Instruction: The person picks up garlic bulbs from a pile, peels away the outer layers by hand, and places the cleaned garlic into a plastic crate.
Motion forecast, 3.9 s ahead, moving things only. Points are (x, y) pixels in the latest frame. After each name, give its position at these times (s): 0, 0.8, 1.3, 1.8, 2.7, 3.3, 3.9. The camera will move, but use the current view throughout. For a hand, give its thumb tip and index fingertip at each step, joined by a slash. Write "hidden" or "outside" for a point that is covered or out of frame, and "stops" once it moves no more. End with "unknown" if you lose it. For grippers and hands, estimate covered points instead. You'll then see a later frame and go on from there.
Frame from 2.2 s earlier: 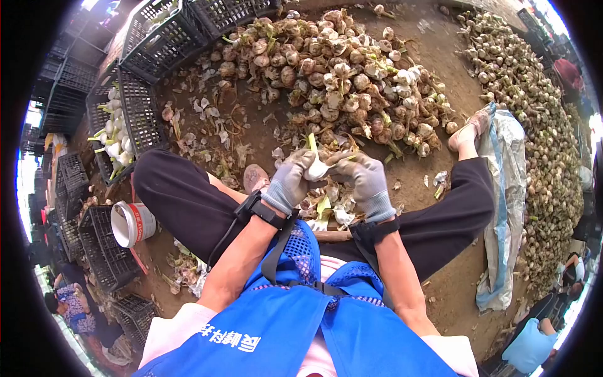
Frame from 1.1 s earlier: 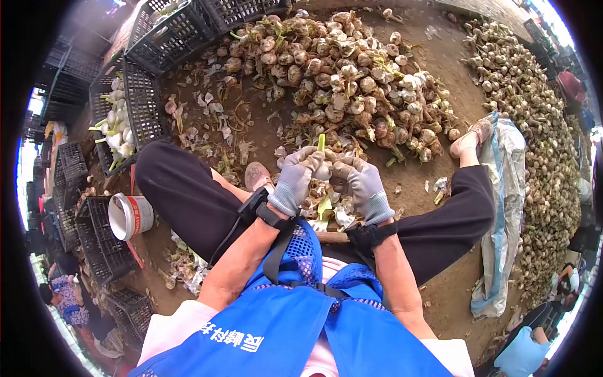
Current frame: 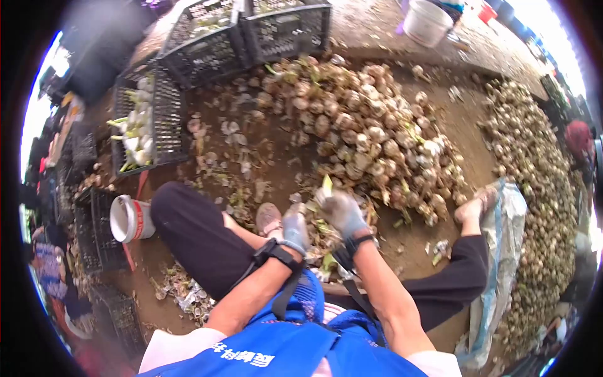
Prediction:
garlic bulb with stem: hidden (378, 188) (358, 225) (354, 227) (343, 230) (353, 226) (347, 229)
left hand: (305, 206)/(309, 209) (351, 206)/(351, 193) (351, 220)/(361, 219) (345, 218)/(355, 220) (336, 216)/(346, 228) (356, 227)/(352, 215) (334, 212)/(354, 228)
right hand: (328, 191)/(321, 186) (395, 187)/(391, 184) (378, 222)/(372, 219) (372, 225)/(365, 223) (360, 231)/(359, 232) (369, 234)/(363, 229) (363, 236)/(359, 229)

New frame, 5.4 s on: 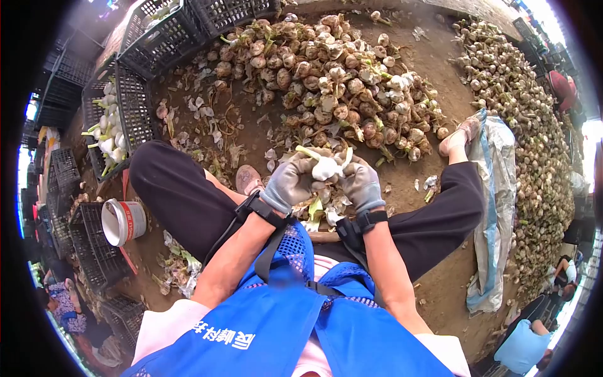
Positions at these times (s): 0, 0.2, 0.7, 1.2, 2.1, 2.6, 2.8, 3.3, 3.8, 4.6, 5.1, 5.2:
garlic bulb with stem: (326, 168) (323, 159) (315, 161) (315, 161) (306, 163) (186, 6) hidden hidden hidden hidden hidden hidden
left hand: (312, 156)/(323, 150) (308, 145)/(324, 146) (304, 146)/(320, 142) (312, 147)/(313, 144) (301, 157)/(303, 149) (276, 155)/(280, 153) (287, 153)/(293, 153) (310, 151)/(320, 143) (332, 158)/(331, 148) (330, 162)/(325, 150) (323, 150)/(328, 152) (324, 155)/(326, 149)
right hand: (343, 168)/(341, 155) (346, 168)/(338, 156) (341, 156)/(333, 154) (335, 161)/(331, 158) (304, 174)/(306, 149) (235, 47)/(245, 35) (328, 70)/(326, 59) (325, 157)/(330, 146) (345, 154)/(340, 149) (342, 168)/(339, 158) (338, 172)/(331, 162) (335, 172)/(329, 163)

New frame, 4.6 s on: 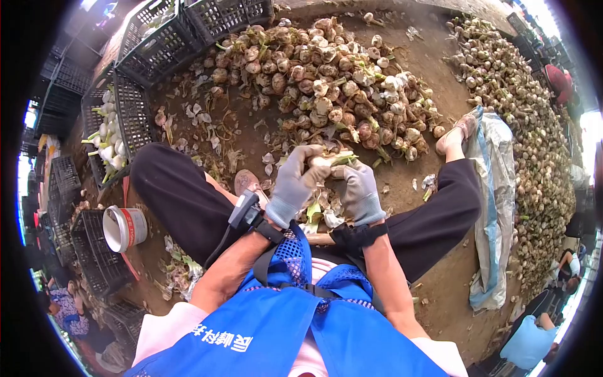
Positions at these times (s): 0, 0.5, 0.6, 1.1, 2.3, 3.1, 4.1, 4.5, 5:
garlic bulb with stem: (320, 165) (317, 167) (317, 165) (314, 164) (304, 168) (274, 135) hidden hidden hidden
left hand: (324, 163)/(319, 152) (317, 152)/(322, 154) (318, 156)/(320, 151) (306, 152)/(317, 154) (295, 150)/(308, 152) (265, 150)/(273, 154) (310, 148)/(322, 144) (313, 157)/(317, 153) (317, 159)/(313, 146)
right hand: (336, 169)/(334, 159) (333, 173)/(326, 164) (329, 173)/(323, 165) (324, 174)/(319, 167) (321, 182)/(318, 171) (268, 147)/(270, 136) (335, 155)/(335, 149) (335, 161)/(330, 157) (328, 161)/(326, 152)

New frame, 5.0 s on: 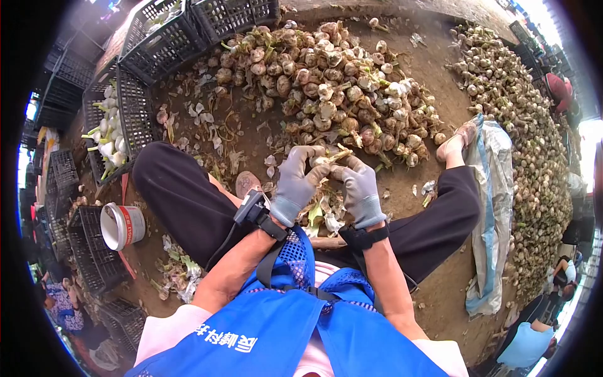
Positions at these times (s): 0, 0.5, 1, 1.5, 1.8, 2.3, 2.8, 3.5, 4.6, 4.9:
garlic bulb with stem: (320, 165) (325, 167) (325, 165) (324, 166) (325, 167) (326, 164) (325, 164) (327, 168) (498, 290) hidden
left hand: (323, 164)/(319, 151) (311, 156)/(325, 155) (314, 155)/(329, 154) (328, 164)/(327, 153) (327, 164)/(328, 154) (314, 156)/(327, 154) (312, 154)/(327, 154) (312, 153)/(327, 160) (310, 155)/(326, 163) (323, 160)/(331, 167)
right hand: (334, 166)/(332, 157) (348, 173)/(338, 151) (379, 166)/(380, 144) (334, 169)/(333, 164) (337, 171)/(336, 170) (339, 162)/(337, 164) (342, 165)/(337, 163) (350, 171)/(347, 161) (500, 301)/(500, 295) (471, 365)/(472, 368)

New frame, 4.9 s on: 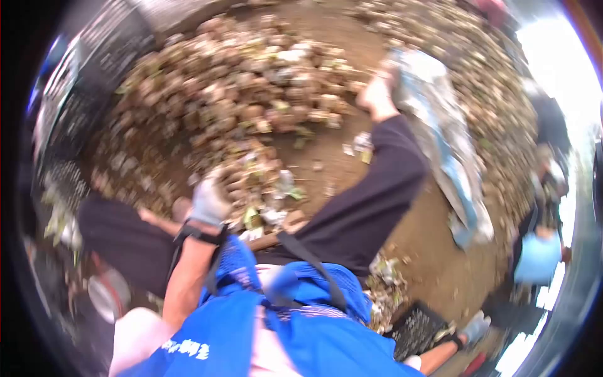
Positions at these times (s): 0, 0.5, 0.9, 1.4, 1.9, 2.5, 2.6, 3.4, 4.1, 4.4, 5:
garlic bulb with stem: hidden hidden (215, 171) (213, 180) (215, 182) (216, 185) (220, 187) (224, 187) (217, 185) (220, 184) (225, 182)
left hand: (223, 164)/(233, 168) (193, 172)/(204, 173) (209, 161)/(224, 155) (196, 165)/(215, 169) (195, 166)/(217, 171) (197, 168)/(219, 172) (203, 164)/(222, 169) (209, 175)/(220, 172) (211, 176)/(219, 160) (214, 173)/(222, 159) (219, 171)/(223, 172)
right hand: (481, 305)/(484, 307) (258, 150)/(265, 146) (233, 151)/(232, 155) (224, 169)/(222, 173) (225, 172)/(223, 172) (232, 176)/(227, 175) (229, 178)/(225, 177) (235, 175)/(228, 169) (226, 172)/(226, 168) (228, 174)/(228, 164) (236, 179)/(234, 157)

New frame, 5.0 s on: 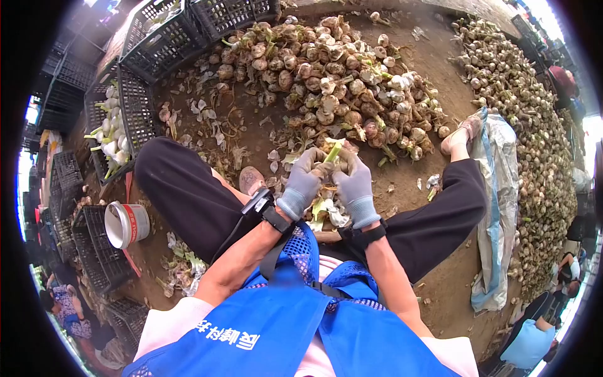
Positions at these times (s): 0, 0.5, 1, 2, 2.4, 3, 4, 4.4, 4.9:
garlic bulb with stem: (326, 170) (316, 171) (310, 160) (309, 163) (301, 159) (283, 135) hidden hidden hidden
left hand: (327, 158)/(329, 160) (321, 163)/(320, 161) (299, 143)/(313, 142) (300, 144)/(314, 146) (291, 143)/(305, 146) (270, 152)/(278, 156) (287, 151)/(293, 150) (327, 160)/(329, 165) (323, 158)/(328, 148)
right hand: (336, 172)/(341, 151) (325, 177)/(330, 157) (331, 190)/(326, 181) (344, 168)/(341, 167) (315, 188)/(318, 188) (275, 142)/(271, 134) (352, 176)/(359, 168) (338, 176)/(332, 154) (346, 152)/(341, 149)

